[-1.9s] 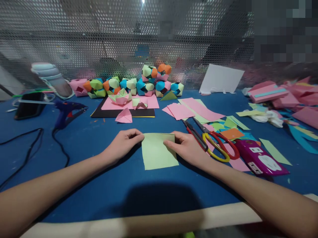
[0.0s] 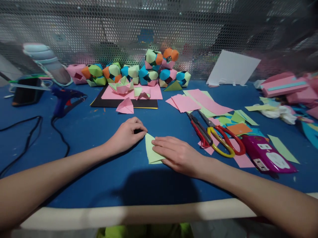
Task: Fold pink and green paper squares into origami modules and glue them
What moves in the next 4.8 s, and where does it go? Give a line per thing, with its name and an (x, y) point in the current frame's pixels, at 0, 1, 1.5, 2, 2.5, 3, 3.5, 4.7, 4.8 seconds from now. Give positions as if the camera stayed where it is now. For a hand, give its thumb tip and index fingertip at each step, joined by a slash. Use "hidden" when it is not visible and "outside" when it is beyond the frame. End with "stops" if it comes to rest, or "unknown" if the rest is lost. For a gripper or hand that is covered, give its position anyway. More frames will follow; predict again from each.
light green paper square: (153, 151) (163, 143) (162, 147) (162, 149) (161, 154) (159, 155) stops
left hand: (147, 132)/(148, 135) (152, 146)/(159, 136) (145, 139)/(156, 136) (148, 141)/(154, 136) (145, 144)/(147, 145) (143, 143)/(146, 146) (142, 143)/(146, 146) (153, 150)/(146, 147) (153, 151)/(147, 146)
right hand: (161, 157)/(152, 151) (170, 134)/(166, 129) (173, 139)/(169, 140) (172, 140)/(163, 140) (172, 147)/(164, 152) (170, 155)/(165, 157) (170, 158)/(164, 159) stops

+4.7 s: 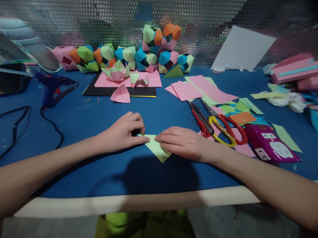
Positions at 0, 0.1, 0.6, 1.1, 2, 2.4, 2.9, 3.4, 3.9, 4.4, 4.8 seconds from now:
light green paper square: (158, 147) (158, 147) (158, 146) (158, 146) (165, 142) (161, 146) (160, 146) (160, 146) (161, 142) (162, 141) (160, 139)
left hand: (149, 140)/(143, 137) (150, 141)/(143, 137) (149, 140)/(142, 136) (149, 140)/(145, 134) (148, 144)/(150, 148) (149, 146)/(146, 151) (150, 146)/(150, 147) (151, 148)/(152, 148) (141, 144)/(144, 144) (131, 144)/(139, 141) (139, 140)/(141, 140)
right hand: (166, 148)/(162, 149) (165, 148)/(162, 148) (165, 147)/(162, 147) (165, 146)/(162, 147) (194, 129)/(184, 130) (158, 171)/(152, 135) (159, 178)/(153, 133) (159, 184)/(153, 135) (168, 168)/(167, 128) (176, 145)/(188, 123) (175, 133)/(168, 130)

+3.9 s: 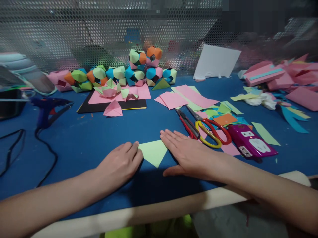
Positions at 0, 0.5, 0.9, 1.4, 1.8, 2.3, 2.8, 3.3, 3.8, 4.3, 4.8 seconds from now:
light green paper square: (154, 151) (154, 150) (152, 148) (148, 131) (150, 144) (151, 149) (154, 152) (154, 158) stops
left hand: (134, 155)/(138, 155) (125, 157)/(133, 152) (132, 152)/(134, 151) (137, 135)/(127, 111) (141, 143)/(138, 122) (137, 146)/(142, 124) (137, 146)/(141, 144) (135, 150)/(137, 155) (133, 154)/(138, 158) stops
right hand: (162, 177)/(159, 136) (167, 153)/(177, 131) (165, 141)/(159, 139) (165, 133)/(163, 135) (158, 138)/(157, 133) (162, 142)/(155, 136) (164, 143)/(160, 144) (163, 148)/(159, 153) (163, 152)/(164, 160) (167, 155)/(168, 162) (168, 157)/(168, 164)

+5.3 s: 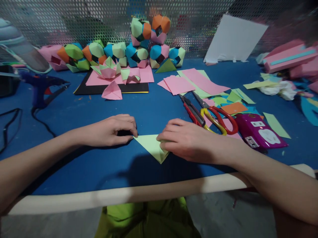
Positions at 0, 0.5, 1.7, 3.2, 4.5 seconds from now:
light green paper square: (154, 146) (159, 149) (160, 149) (161, 151) (158, 143)
left hand: (134, 136)/(137, 140) (151, 154)/(151, 150) (157, 162)/(153, 158) (159, 164)/(156, 151) (146, 135)/(151, 136)
right hand: (169, 145)/(169, 151) (169, 145)/(171, 151) (169, 148)/(176, 155) unknown

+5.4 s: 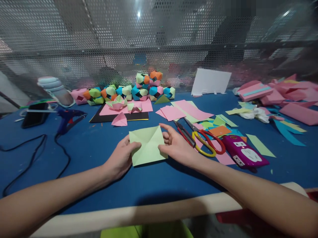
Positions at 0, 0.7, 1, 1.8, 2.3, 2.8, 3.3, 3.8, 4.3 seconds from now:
light green paper square: (148, 145) (148, 149) (148, 151) (149, 155) (149, 155) (148, 156) (149, 158) (149, 163) (149, 164)
left hand: (145, 145)/(146, 134) (146, 148)/(149, 136) (146, 149)/(150, 138) (147, 150)/(147, 144) (145, 152)/(146, 146) (144, 152)/(147, 144) (138, 157)/(150, 147) (137, 160)/(147, 151) (137, 162)/(147, 152)
right hand: (159, 148)/(157, 125) (152, 147)/(152, 136) (153, 147)/(152, 143) (152, 147)/(154, 150) (153, 147)/(151, 150) (154, 146)/(152, 137) (156, 151)/(151, 150) (158, 153)/(147, 151) (156, 155)/(146, 152)

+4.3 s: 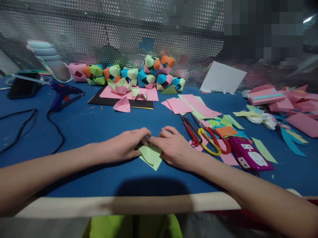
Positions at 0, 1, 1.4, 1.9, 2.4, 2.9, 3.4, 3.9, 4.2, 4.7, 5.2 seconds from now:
light green paper square: (151, 155) (153, 138) (153, 141) (151, 145) (151, 141) (155, 139) (152, 138) (147, 131) (157, 121) (149, 135) (154, 143)
left hand: (139, 151)/(150, 142) (143, 132)/(143, 129) (138, 133)/(141, 134) (136, 133)/(139, 135) (139, 129)/(140, 128) (149, 134)/(146, 119) (148, 133)/(150, 122) (142, 128)/(142, 117) (149, 127)/(152, 120) (147, 126)/(150, 122) (151, 135)/(155, 128)
right hand: (160, 147)/(149, 141) (162, 135)/(161, 119) (163, 141)/(156, 124) (163, 143)/(149, 132) (161, 139)/(153, 131) (159, 138)/(158, 128) (157, 138)/(155, 132) (160, 137)/(157, 132) (160, 135)/(159, 124) (161, 138)/(157, 133) (162, 135)/(161, 135)

